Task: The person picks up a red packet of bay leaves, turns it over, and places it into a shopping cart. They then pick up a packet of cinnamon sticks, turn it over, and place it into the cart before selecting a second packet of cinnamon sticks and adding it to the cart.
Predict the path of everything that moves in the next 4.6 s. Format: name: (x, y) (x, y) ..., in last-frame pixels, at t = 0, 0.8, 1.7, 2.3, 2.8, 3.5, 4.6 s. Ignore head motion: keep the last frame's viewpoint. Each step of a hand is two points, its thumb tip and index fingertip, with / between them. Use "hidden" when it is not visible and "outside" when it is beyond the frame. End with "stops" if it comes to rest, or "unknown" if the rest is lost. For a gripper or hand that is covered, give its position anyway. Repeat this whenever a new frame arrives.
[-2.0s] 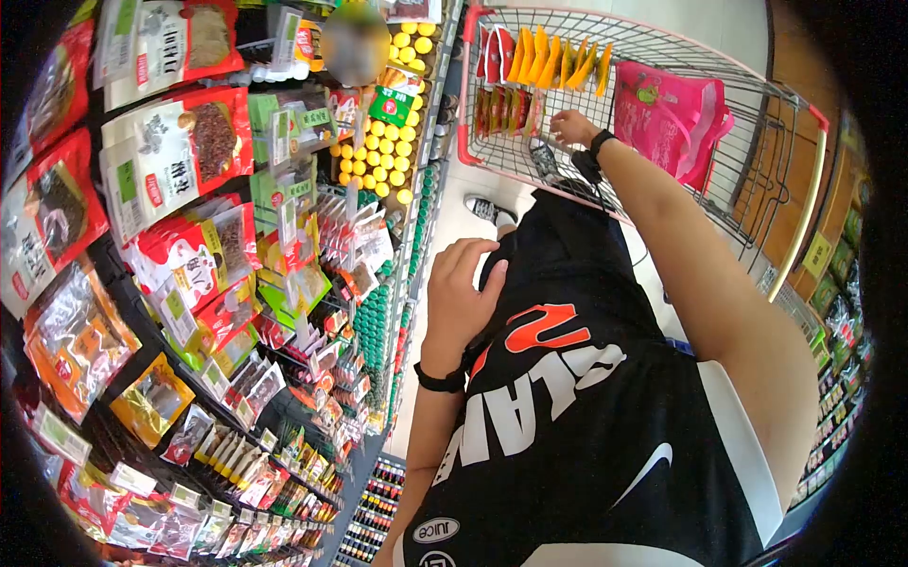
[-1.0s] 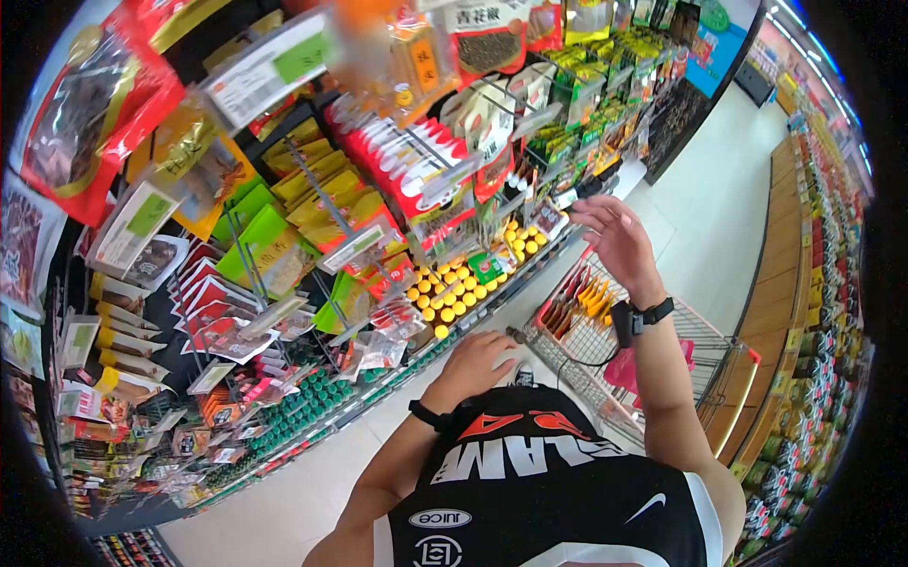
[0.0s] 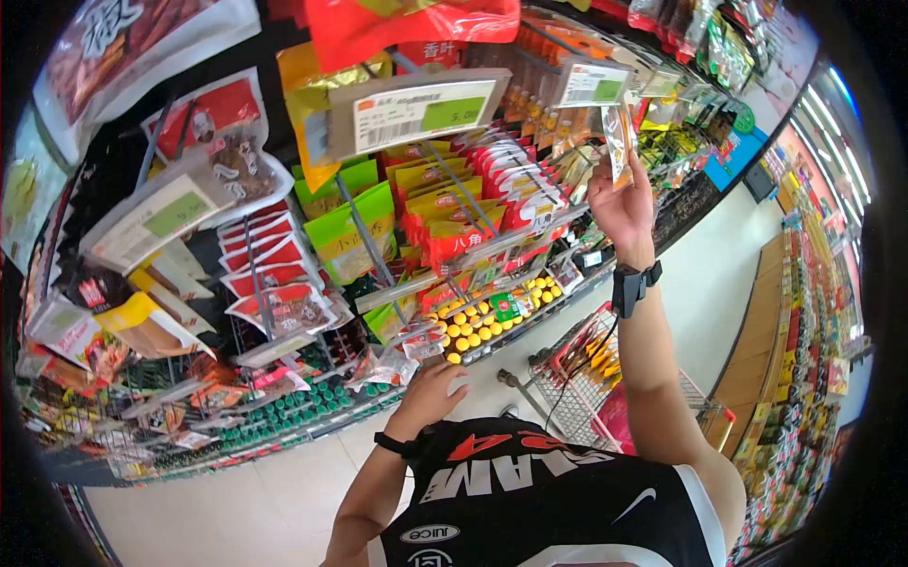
orange cinnamon stick packet: (616, 139) (602, 266) (646, 368) (665, 388) stops
left hand: (468, 388)/(464, 375) (530, 373)/(529, 359) (630, 399)/(624, 397) (655, 413)/(652, 408) (659, 410)/(655, 402) (658, 401)/(650, 398) (654, 401)/(653, 401)
right hand: (633, 154)/(620, 146) (611, 310)/(600, 287) (656, 394)/(649, 385) (666, 411)/(660, 401) (659, 407)/(654, 404) (670, 395)/(660, 394) (668, 398)/(657, 392)

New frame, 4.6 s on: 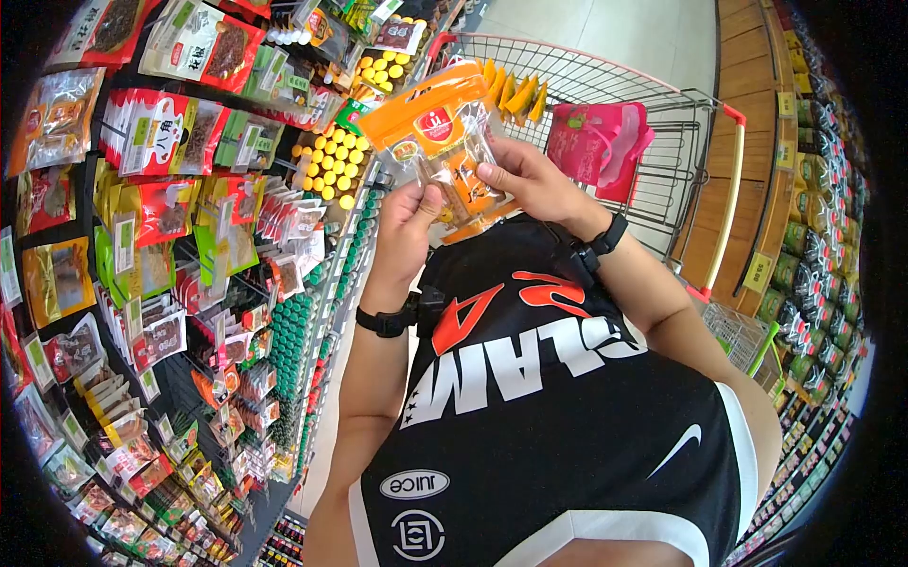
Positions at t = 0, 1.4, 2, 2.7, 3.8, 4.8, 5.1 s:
orange cinnamon stick packet: (443, 153) (519, 128) (482, 147) (468, 94) (498, 151) (479, 133) (481, 130)
left hand: (438, 189)/(452, 183) (523, 199)/(508, 144) (455, 190)/(439, 192) (314, 150)/(309, 142) (412, 177)/(406, 170) (428, 160)/(422, 156) (429, 156)/(422, 151)
right hand: (477, 167)/(457, 161) (517, 162)/(500, 124) (507, 152)/(499, 112) (496, 104)/(499, 86) (494, 146)/(501, 154) (480, 136)/(478, 142) (490, 139)/(492, 146)

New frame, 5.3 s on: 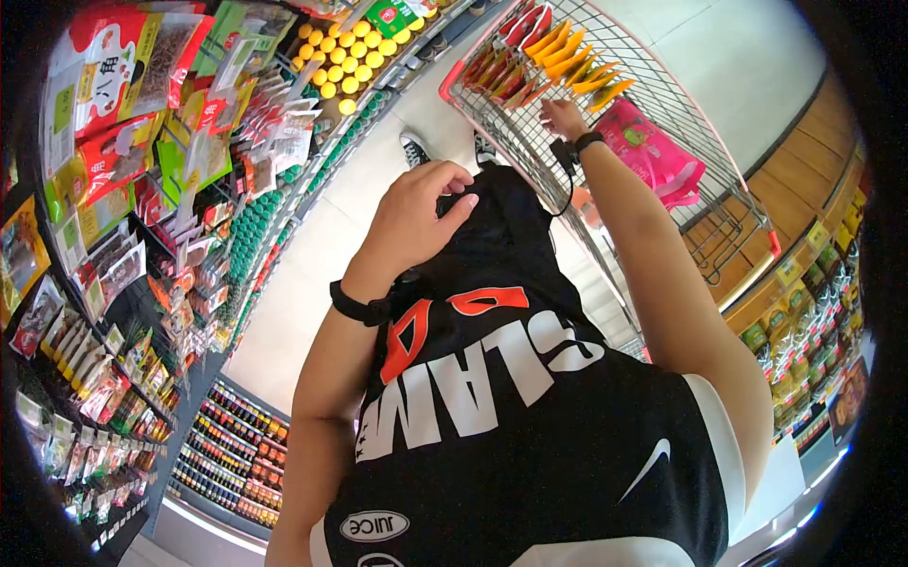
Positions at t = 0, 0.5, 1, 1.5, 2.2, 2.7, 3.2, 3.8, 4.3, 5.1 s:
orange cinnamon stick packet: (533, 98) (520, 96) (526, 103) (521, 95) (500, 127) stops
left hand: (470, 199)/(465, 184) (436, 207)/(430, 196) (453, 207)/(444, 191) (459, 219)/(456, 200) outside outside (159, 548)/(132, 528) unknown
right hand: (540, 99)/(541, 109) (525, 95)/(525, 104) (529, 111)/(528, 112) (523, 104)/(527, 99) (550, 120)/(545, 119) (548, 93)/(542, 91) (509, 92)/(504, 82) unknown

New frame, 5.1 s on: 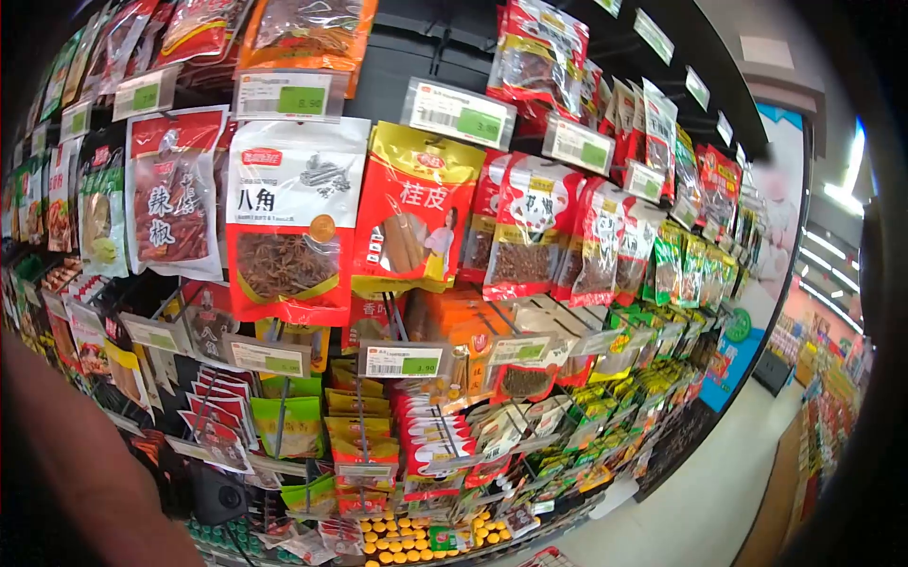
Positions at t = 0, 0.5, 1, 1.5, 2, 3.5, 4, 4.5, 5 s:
orange cinnamon stick packet: (475, 361) (475, 361) (475, 361) (475, 361) (475, 361) (478, 363) (475, 365) (495, 397) (504, 494)
left hand: (330, 261)/(313, 250) (339, 273)/(323, 262) (336, 285)/(319, 273) (249, 444)/(230, 432) (233, 466)/(215, 457) (471, 421)/(474, 395) (478, 406)/(482, 385) (487, 426)/(488, 419) (477, 511)/(479, 495)
right hand: (470, 480)/(466, 470) (497, 529)/(493, 523) outside outside outside outside stops

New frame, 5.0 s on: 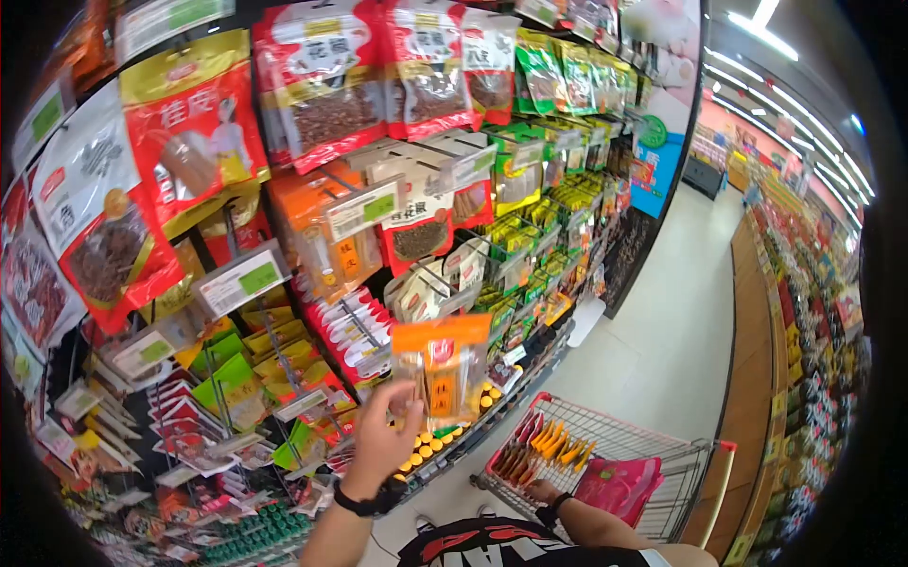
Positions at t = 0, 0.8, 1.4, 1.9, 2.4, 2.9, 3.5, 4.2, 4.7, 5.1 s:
orange cinnamon stick packet: (441, 373) (441, 434) (414, 457) (424, 467) (421, 470) (500, 475) (576, 454) (553, 484) (545, 481) (535, 483)
left hand: (417, 405)/(409, 386) (447, 481)/(433, 461) (415, 483)/(417, 469) (428, 495)/(430, 477) (428, 495)/(427, 480) (489, 498)/(489, 487) (522, 481)/(519, 464) (531, 504)/(527, 496) (528, 511)/(523, 504) (526, 513)/(520, 507)
right hand: (524, 487)/(524, 491) (439, 456)/(431, 449) (437, 473)/(437, 470) (441, 487)/(447, 485) (443, 496)/(439, 488) (525, 464)/(527, 441) (593, 457)/(588, 448) (557, 485)/(554, 491) (546, 481)/(542, 485) (535, 484)/(530, 488)

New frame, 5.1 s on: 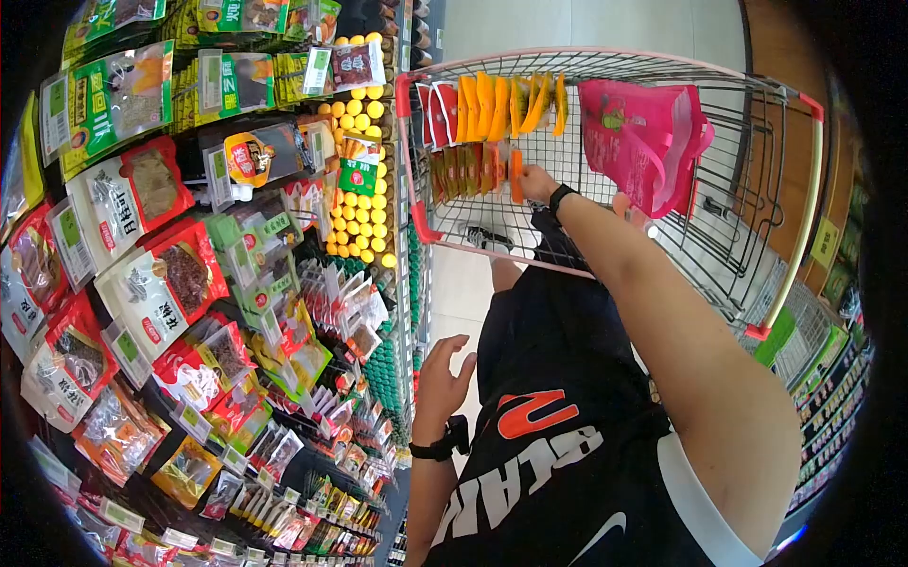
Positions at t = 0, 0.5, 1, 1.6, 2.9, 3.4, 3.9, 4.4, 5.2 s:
orange cinnamon stick packet: (119, 435) (119, 435) (119, 435) (119, 435) (119, 435) (119, 435) (119, 435) (119, 435) (138, 439)
left hand: (474, 355)/(466, 341) (457, 363)/(449, 349) (463, 366)/(456, 352) (460, 367)/(453, 354) (450, 361)/(444, 346) (403, 351)/(398, 339) (419, 362)/(422, 356) (420, 360)/(423, 356) (400, 328)/(402, 322)
right hand: (515, 177)/(514, 181) (506, 185)/(510, 172) (516, 170)/(516, 175) (507, 187)/(512, 180) (510, 182)/(511, 184) (386, 303)/(385, 295) (147, 486)/(142, 463) (151, 485)/(155, 464) (164, 498)/(147, 477)

